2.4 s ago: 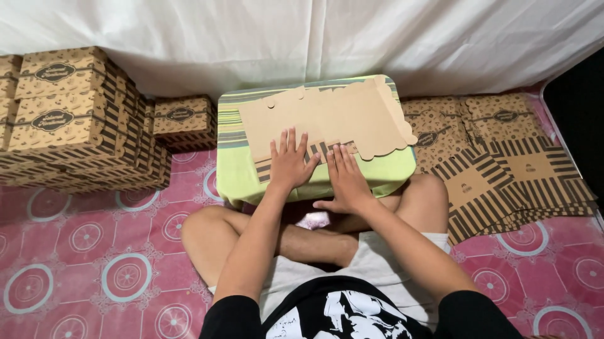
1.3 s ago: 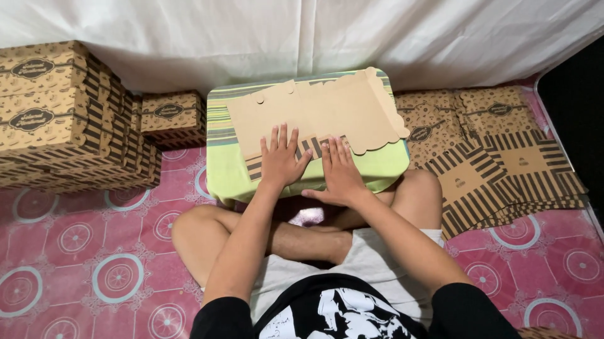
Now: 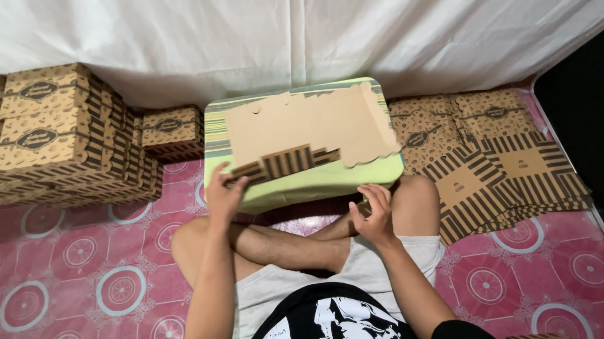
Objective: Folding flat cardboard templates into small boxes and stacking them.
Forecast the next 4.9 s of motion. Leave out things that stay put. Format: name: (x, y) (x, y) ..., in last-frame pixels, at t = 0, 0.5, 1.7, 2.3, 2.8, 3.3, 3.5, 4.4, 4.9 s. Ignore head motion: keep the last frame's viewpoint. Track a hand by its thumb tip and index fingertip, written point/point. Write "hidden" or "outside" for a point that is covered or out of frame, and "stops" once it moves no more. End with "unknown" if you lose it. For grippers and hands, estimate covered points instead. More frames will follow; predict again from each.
flat brown cardboard box template: (304, 130) (298, 130) (292, 129) stops
left hand: (246, 180)/(229, 164) (306, 166)/(302, 148) (320, 159)/(299, 133) (320, 158)/(299, 132) (316, 153)/(299, 134) (318, 154)/(299, 133) (320, 159)/(298, 133) (316, 153)/(297, 133) (321, 158)/(298, 133)
right hand: (349, 202)/(356, 188) (325, 211)/(330, 188) (353, 170)/(368, 149) (329, 176)/(364, 154) (297, 184)/(336, 154) (279, 203)/(310, 165) (289, 217)/(301, 179) (288, 185)/(326, 153) (281, 214)/(303, 171)

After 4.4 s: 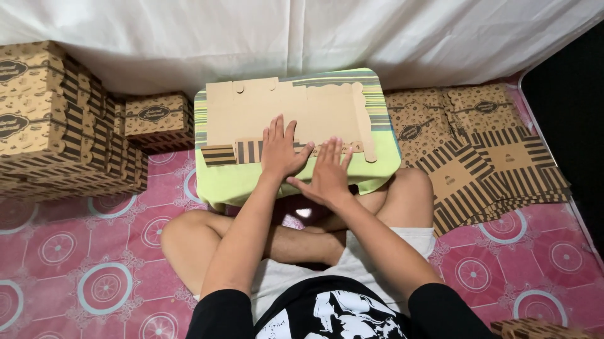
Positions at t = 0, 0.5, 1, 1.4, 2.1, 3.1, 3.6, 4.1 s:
right hand: (286, 177)/(323, 145) (279, 207)/(301, 163) (332, 158)/(367, 138) (316, 162)/(356, 138) (302, 169)/(341, 141) (325, 157)/(362, 137) (288, 177)/(322, 144) (315, 183)/(326, 157)

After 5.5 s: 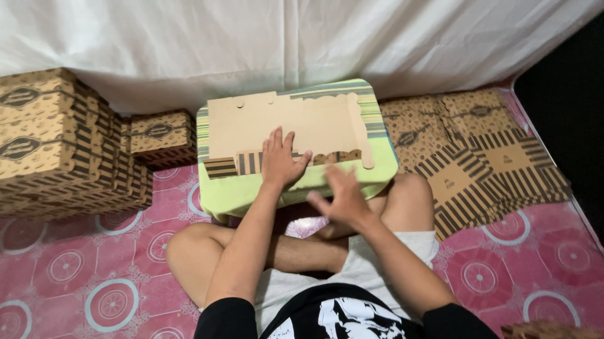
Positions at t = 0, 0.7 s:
right hand: (310, 194)/(324, 172) (296, 176)/(331, 150)

